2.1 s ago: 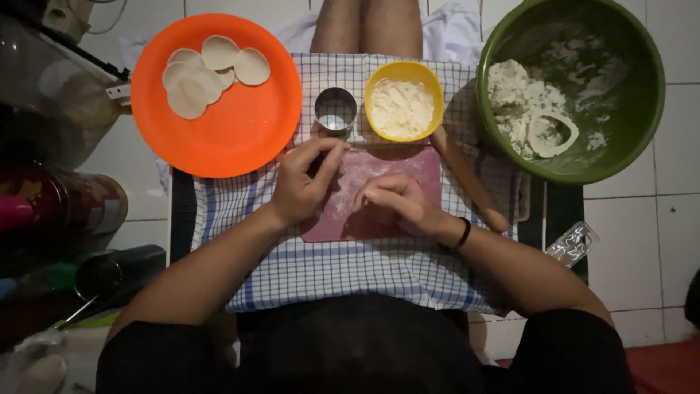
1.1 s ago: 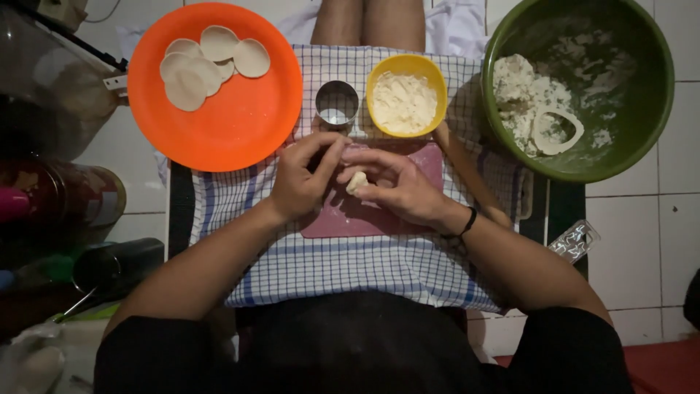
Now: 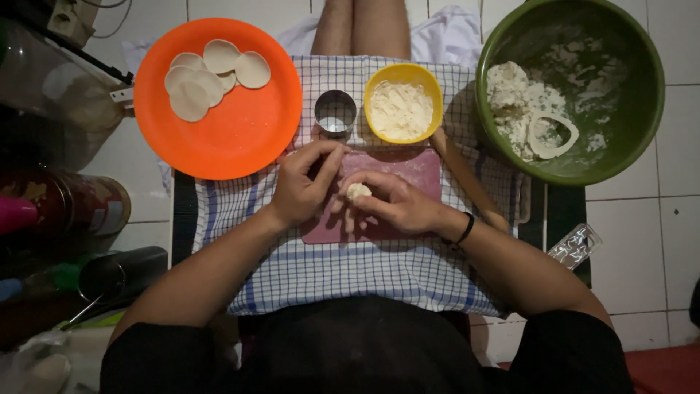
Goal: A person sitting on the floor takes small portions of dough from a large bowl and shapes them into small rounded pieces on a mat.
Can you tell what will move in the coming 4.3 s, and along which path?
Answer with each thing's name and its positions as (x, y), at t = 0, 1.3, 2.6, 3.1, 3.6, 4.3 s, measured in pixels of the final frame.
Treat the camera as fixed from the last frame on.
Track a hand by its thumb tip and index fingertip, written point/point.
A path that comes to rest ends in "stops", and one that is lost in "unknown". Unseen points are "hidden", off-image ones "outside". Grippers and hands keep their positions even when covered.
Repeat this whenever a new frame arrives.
right hand: (356, 196)/(338, 188) (358, 201)/(331, 185) (351, 219)/(336, 202) (349, 217)/(336, 210) (350, 210)/(331, 176) (350, 221)/(339, 194)

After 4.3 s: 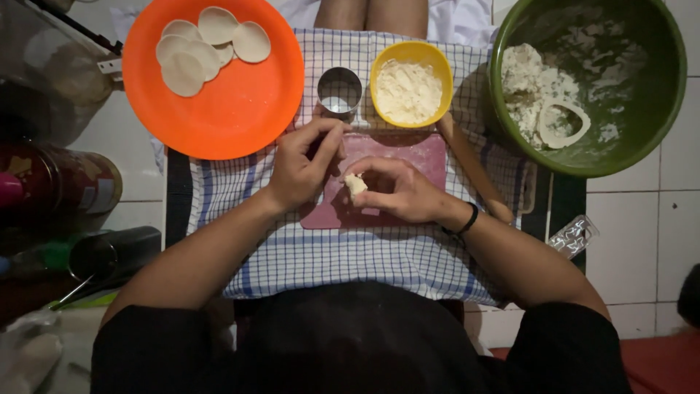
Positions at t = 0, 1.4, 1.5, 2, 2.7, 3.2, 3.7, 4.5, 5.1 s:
small white dough piece: (355, 185) (363, 175) (371, 180) (371, 170) (370, 156) (361, 167) (374, 163) (370, 174) (366, 178)
right hand: (353, 206)/(342, 177) (371, 168)/(349, 177) (363, 181)/(345, 176) (353, 205)/(349, 215) (362, 184)/(355, 140) (364, 171)/(349, 140) (366, 166)/(352, 159) (360, 183)/(344, 185) (363, 176)/(352, 194)

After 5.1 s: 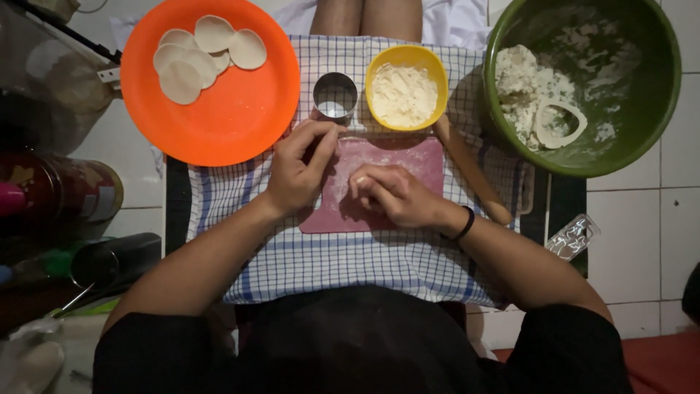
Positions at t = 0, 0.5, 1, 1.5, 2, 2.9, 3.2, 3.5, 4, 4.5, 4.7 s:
right hand: (361, 180)/(350, 198) (355, 210)/(342, 179) (364, 183)/(347, 192) (362, 186)/(339, 185) (360, 185)/(340, 175) (358, 192)/(345, 173) (359, 183)/(347, 181) (358, 194)/(337, 165) (363, 178)/(338, 172) (360, 180)/(350, 193) (366, 175)/(354, 186)

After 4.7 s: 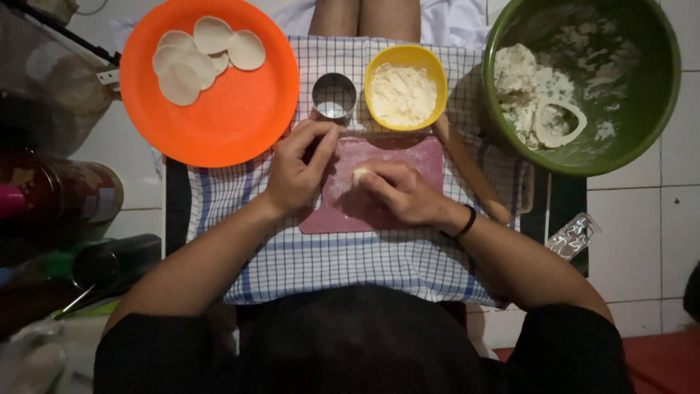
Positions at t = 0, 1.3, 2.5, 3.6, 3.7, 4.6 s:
right hand: (366, 176)/(353, 187) (359, 180)/(338, 166) (355, 203)/(354, 180) (375, 159)/(363, 191) (375, 163)/(377, 199) (361, 172)/(350, 118)

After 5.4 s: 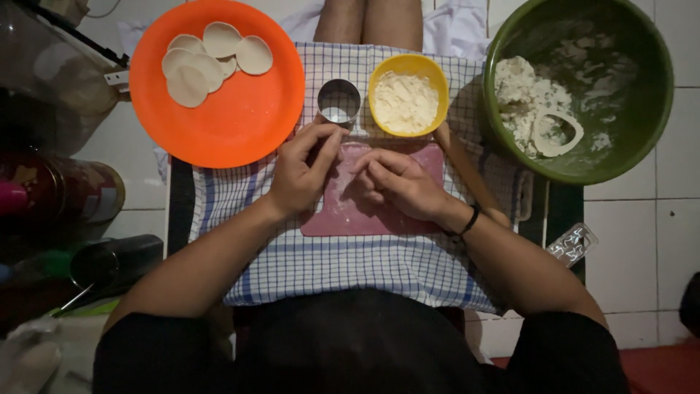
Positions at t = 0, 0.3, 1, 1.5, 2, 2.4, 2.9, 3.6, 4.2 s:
small white dough piece: hidden hidden (371, 178) (368, 177) (364, 177) (372, 182) (372, 172) (366, 180) (387, 180)
right hand: (377, 164)/(355, 170) (379, 162)/(385, 200) (365, 191)/(354, 148) (374, 173)/(356, 179) (359, 196)/(351, 135) (360, 194)/(348, 181) (374, 172)/(355, 183) (354, 204)/(352, 176) (371, 179)/(358, 164)

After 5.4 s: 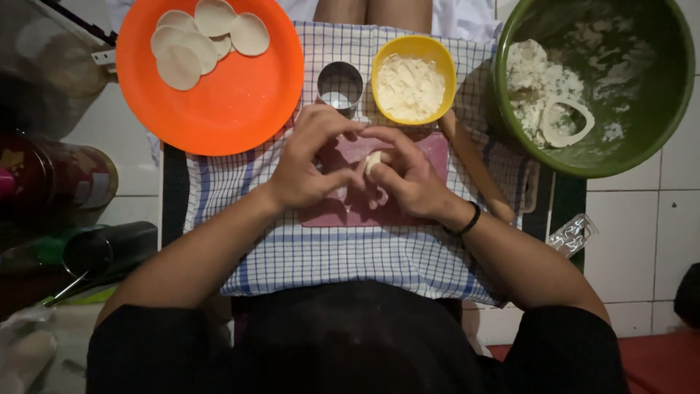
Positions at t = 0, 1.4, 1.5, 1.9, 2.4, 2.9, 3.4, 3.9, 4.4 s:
small white dough piece: (373, 162) (353, 153) (345, 142) (352, 139) (365, 157) (374, 163) (379, 154) (359, 155) (359, 151)
left hand: (367, 183)/(364, 125) (360, 153)/(357, 133) (356, 147)/(349, 122) (363, 152)/(353, 122) (368, 169)/(369, 144) (372, 166)/(379, 153) (381, 181)/(381, 143) (372, 163)/(368, 137) (366, 169)/(363, 138)
right hand: (374, 166)/(362, 128) (362, 187)/(374, 98) (359, 190)/(371, 102) (365, 184)/(385, 90) (365, 171)/(363, 110) (365, 167)/(360, 107) (367, 159)/(362, 106) (394, 148)/(379, 87) (409, 125)/(386, 90)

